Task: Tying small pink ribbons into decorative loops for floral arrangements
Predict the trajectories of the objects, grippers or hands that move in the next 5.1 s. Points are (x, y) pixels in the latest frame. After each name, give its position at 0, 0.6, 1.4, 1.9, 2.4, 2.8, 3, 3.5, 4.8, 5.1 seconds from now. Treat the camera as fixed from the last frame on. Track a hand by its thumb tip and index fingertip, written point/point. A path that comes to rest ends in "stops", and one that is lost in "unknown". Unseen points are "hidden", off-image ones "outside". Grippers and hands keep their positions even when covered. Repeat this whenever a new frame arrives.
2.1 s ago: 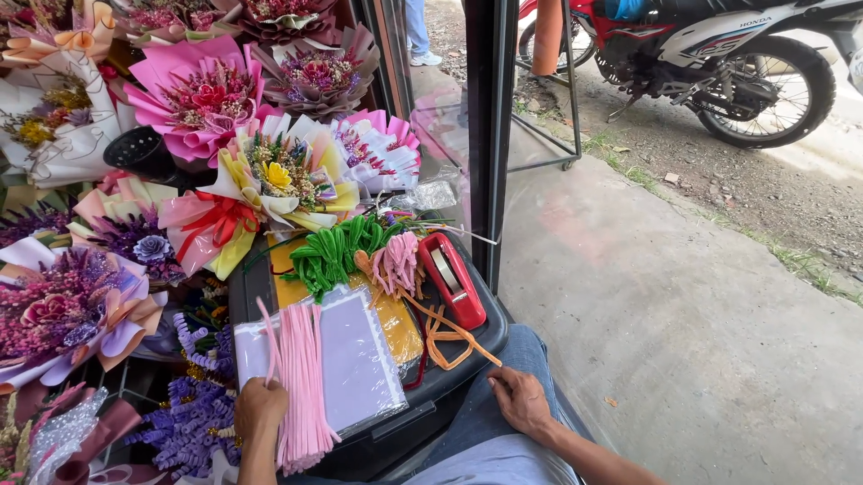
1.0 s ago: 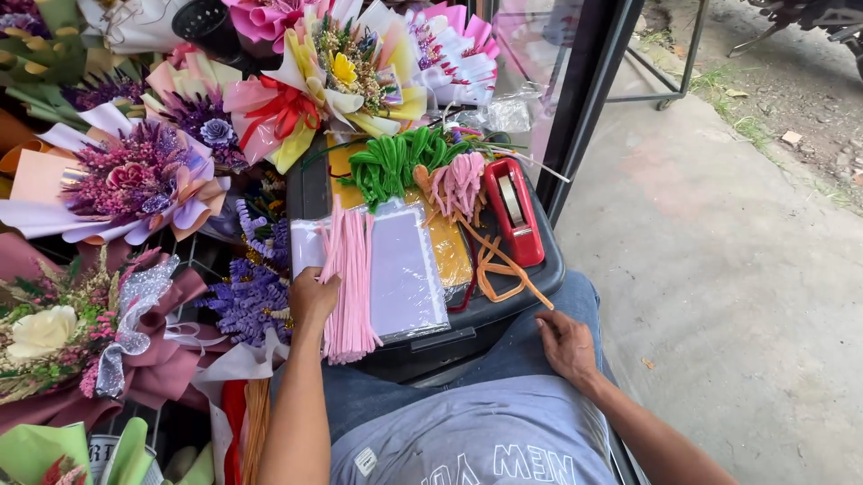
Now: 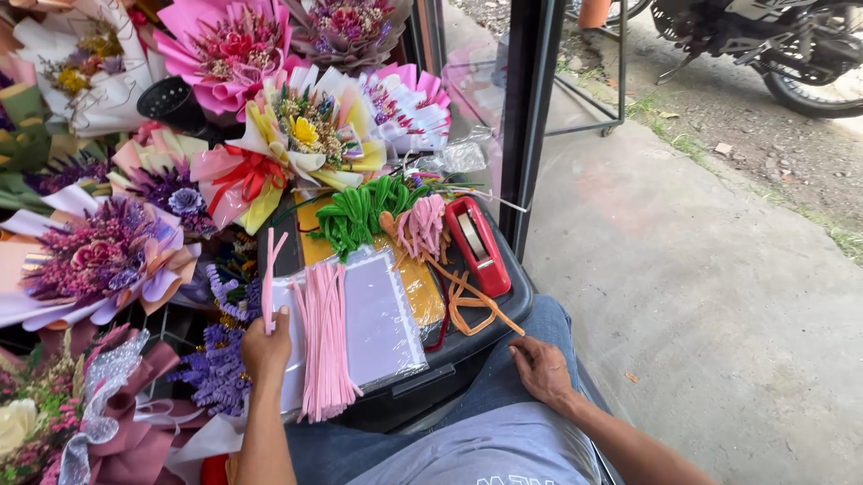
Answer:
small bunch of pink pipe cleaners: (267, 307) (257, 300) (423, 350) (435, 358) (433, 372) (429, 377) (413, 379) (394, 394) (373, 382) (364, 388)
left hand: (284, 311)/(281, 325) (262, 290)/(277, 287) (412, 362)/(429, 398) (428, 382)/(432, 415) (422, 376)/(434, 372) (431, 379)/(435, 369) (417, 379)/(424, 375) (430, 340)/(434, 335) (417, 351)/(426, 349) (422, 358)/(421, 358)
right hand: (515, 351)/(510, 348) (511, 345)/(505, 344) (446, 324)/(416, 313) (463, 293)/(437, 290) (464, 292)/(443, 302) (458, 300)/(438, 306) (456, 302)/(438, 307) (440, 321)/(421, 322) (437, 347)/(431, 297) (437, 349)/(428, 343)

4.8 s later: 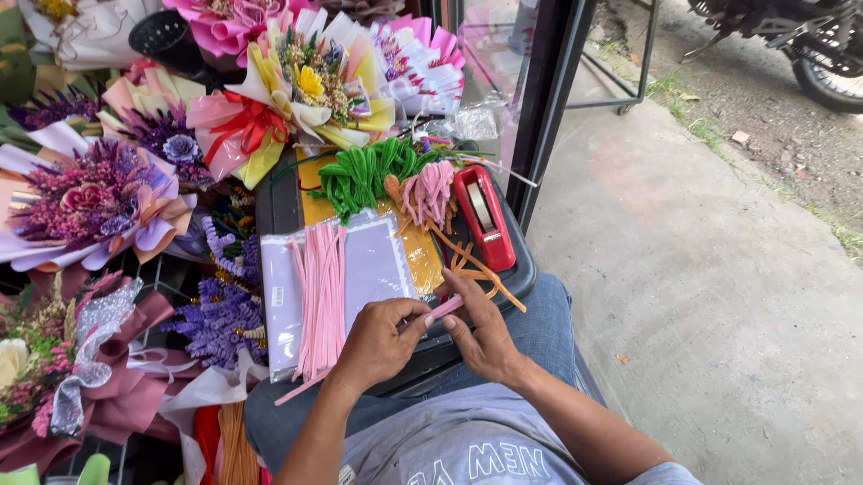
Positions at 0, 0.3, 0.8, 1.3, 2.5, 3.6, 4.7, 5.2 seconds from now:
small bunch of pink pipe cleaners: (378, 345) (368, 350) (385, 353) (408, 332) (423, 335) (409, 278) (400, 276) (399, 280)
left hand: (425, 319)/(434, 317) (428, 326)/(427, 326) (432, 340)/(438, 343) (401, 341)/(406, 347) (396, 355)/(406, 355) (389, 338)/(397, 350) (407, 336)/(416, 356) (417, 340)/(418, 358)
right hand: (446, 316)/(444, 266) (445, 319)/(437, 311) (461, 332)/(459, 334) (485, 309)/(482, 306) (465, 319)/(468, 329) (446, 280)/(437, 295) (414, 279)/(399, 284) (412, 285)/(400, 284)

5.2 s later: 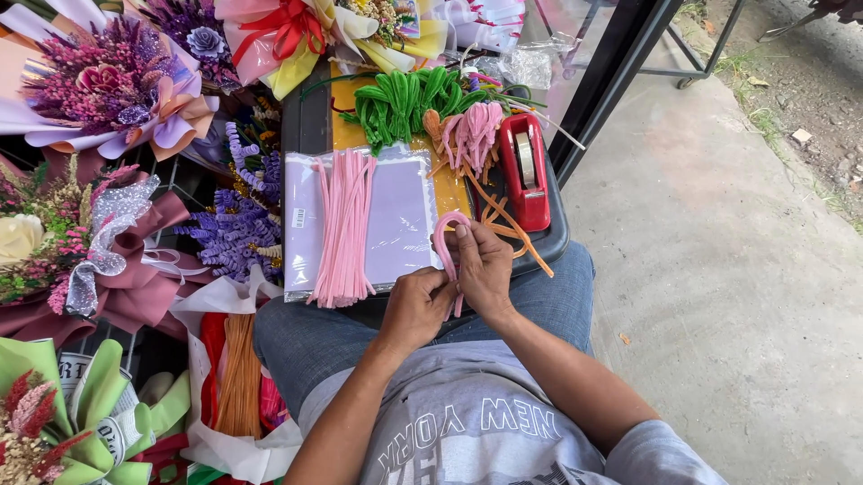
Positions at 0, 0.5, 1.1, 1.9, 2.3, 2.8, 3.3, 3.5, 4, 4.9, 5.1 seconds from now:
small bunch of pink pipe cleaners: (450, 218) (449, 217) (415, 228) (436, 228) (427, 223) (418, 238) (417, 247) (416, 294) (417, 288) (415, 295) (414, 297)
left hand: (459, 282)/(457, 300) (456, 279)/(455, 300) (431, 257)/(433, 283) (445, 258)/(448, 260) (430, 255)/(437, 254) (427, 261)/(438, 258) (432, 253)/(455, 278) (398, 237)/(416, 264) (380, 240)/(410, 247) (378, 250)/(392, 258) (376, 253)/(389, 261)
right hand: (462, 226)/(449, 224) (463, 224)/(445, 222) (438, 280)/(436, 273) (434, 280)/(435, 279) (429, 293)/(426, 291) (434, 297)/(441, 300) (435, 293)/(430, 308) (431, 321)/(433, 337) (429, 310)/(434, 326) (430, 315)/(438, 328) (431, 319)/(435, 329)

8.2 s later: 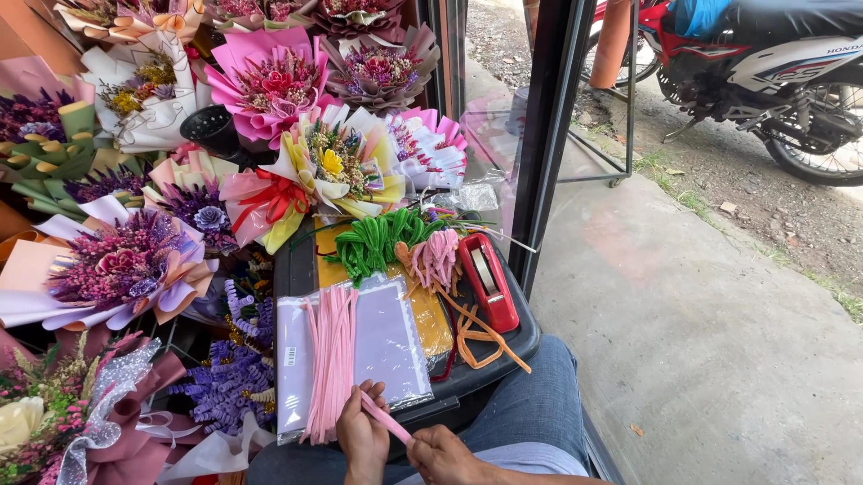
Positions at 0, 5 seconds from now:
small bunch of pink pipe cleaners: (387, 419) (410, 413)
left hand: (353, 389)/(368, 381) (374, 406)/(381, 399)
right hand: (408, 441)/(416, 466) (436, 381)/(429, 384)

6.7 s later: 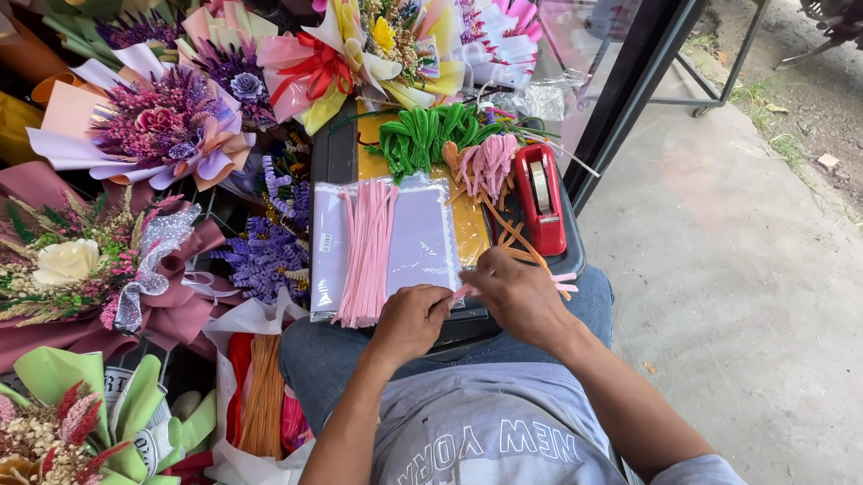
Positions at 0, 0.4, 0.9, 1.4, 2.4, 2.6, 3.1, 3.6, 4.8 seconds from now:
small bunch of pink pipe cleaners: (472, 290) (478, 297) (470, 296) (463, 300) (452, 304) (443, 297) (451, 306) (439, 308) (473, 295)
left hand: (446, 301)/(454, 299) (445, 305)/(454, 300) (443, 298)/(454, 301) (451, 303)/(457, 310) (446, 295)/(449, 298) (438, 295)/(443, 289) (437, 292)/(442, 288) (414, 282)/(441, 280) (439, 295)/(447, 287)
right hand: (474, 286)/(464, 278) (470, 303)/(467, 306) (467, 288)/(466, 294) (456, 288)/(461, 292) (447, 297)/(441, 283) (453, 310)/(441, 290) (452, 319)/(452, 316) (440, 316)/(443, 337) (458, 244)/(448, 253)

